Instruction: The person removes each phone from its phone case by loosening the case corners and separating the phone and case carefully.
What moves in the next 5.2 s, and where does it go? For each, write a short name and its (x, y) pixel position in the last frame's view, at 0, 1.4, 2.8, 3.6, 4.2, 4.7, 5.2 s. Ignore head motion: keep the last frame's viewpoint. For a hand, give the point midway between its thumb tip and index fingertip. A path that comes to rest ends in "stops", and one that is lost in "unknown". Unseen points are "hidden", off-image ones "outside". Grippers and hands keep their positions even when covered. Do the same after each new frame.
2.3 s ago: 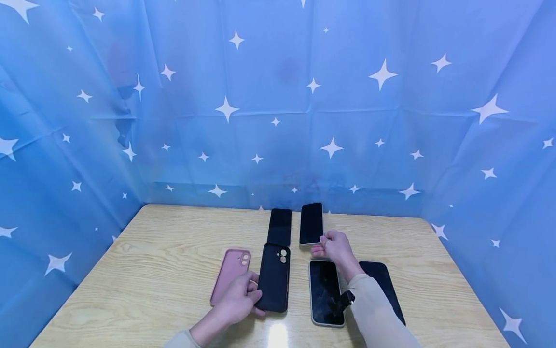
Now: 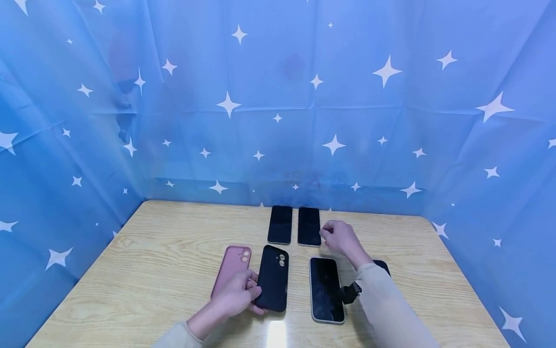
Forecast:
black-screened smartphone: (327, 290) (327, 290) (327, 290) (328, 289) (334, 286) (323, 274) (309, 251)
light blue phone case: (327, 292) (327, 292) (327, 292) (328, 290) (334, 288) (323, 276) (309, 252)
left hand: (269, 288) (264, 288) (326, 294) (334, 292) (337, 297) (321, 282) (308, 264)
right hand: (328, 233) (328, 241) (347, 243) (352, 243) (352, 246) (351, 242) (340, 227)

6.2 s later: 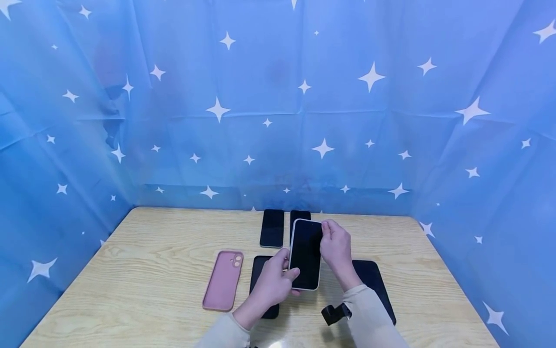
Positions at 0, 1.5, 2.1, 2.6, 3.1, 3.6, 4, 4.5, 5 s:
black-screened smartphone: (306, 254) (299, 249) (285, 230) (282, 227) (284, 226) (283, 227) stops
light blue phone case: (305, 255) (299, 250) (285, 230) stops
left hand: (305, 270) (297, 260) (285, 241) (283, 237) (286, 238) stops
right hand: (330, 229) (318, 225) (307, 236) (303, 241) (307, 242) (307, 242) (304, 243) (309, 252) (307, 250)

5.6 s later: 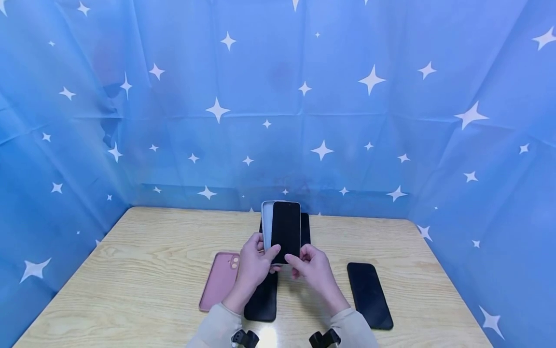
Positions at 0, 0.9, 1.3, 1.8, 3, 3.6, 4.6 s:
black-screened smartphone: (286, 232) (293, 230) (297, 231) (305, 228) (324, 223) (330, 224) (333, 230)
light blue phone case: (269, 231) (274, 232) (276, 234) (284, 242) (297, 259) (298, 265) (302, 269)
left hand: (283, 244) (286, 246) (285, 247) (289, 254) (296, 271) (298, 278) (302, 282)
right hand: (300, 260) (309, 253) (316, 253) (324, 249) (344, 243) (349, 244) (350, 246)

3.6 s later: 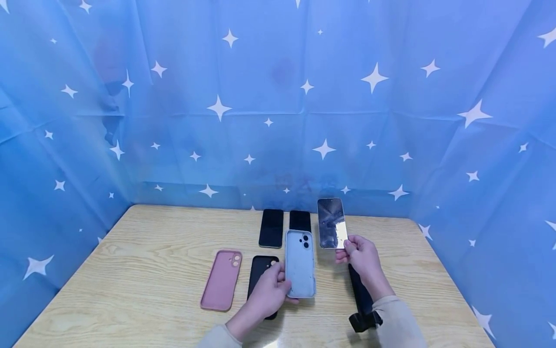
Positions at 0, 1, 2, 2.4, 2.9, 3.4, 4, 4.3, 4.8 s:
light blue phone case: (300, 264) (303, 267) (302, 268) (302, 268) (302, 269) (303, 271) (306, 282) (306, 288) (305, 289)
left hand: (299, 277) (303, 281) (302, 282) (302, 282) (302, 282) (304, 284) (307, 292) (307, 297) (304, 300)

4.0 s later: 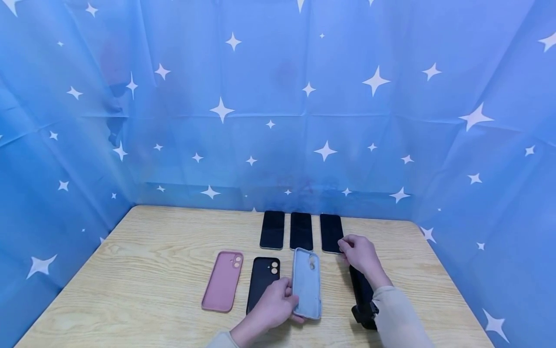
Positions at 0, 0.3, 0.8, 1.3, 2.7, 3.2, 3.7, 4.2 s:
left hand: (307, 294) (308, 299) (305, 302) (301, 299) (327, 282) (337, 291) (341, 297) (337, 291)
right hand: (347, 244) (347, 244) (349, 249) (354, 253) (377, 267) (379, 273) (379, 281) (380, 273)

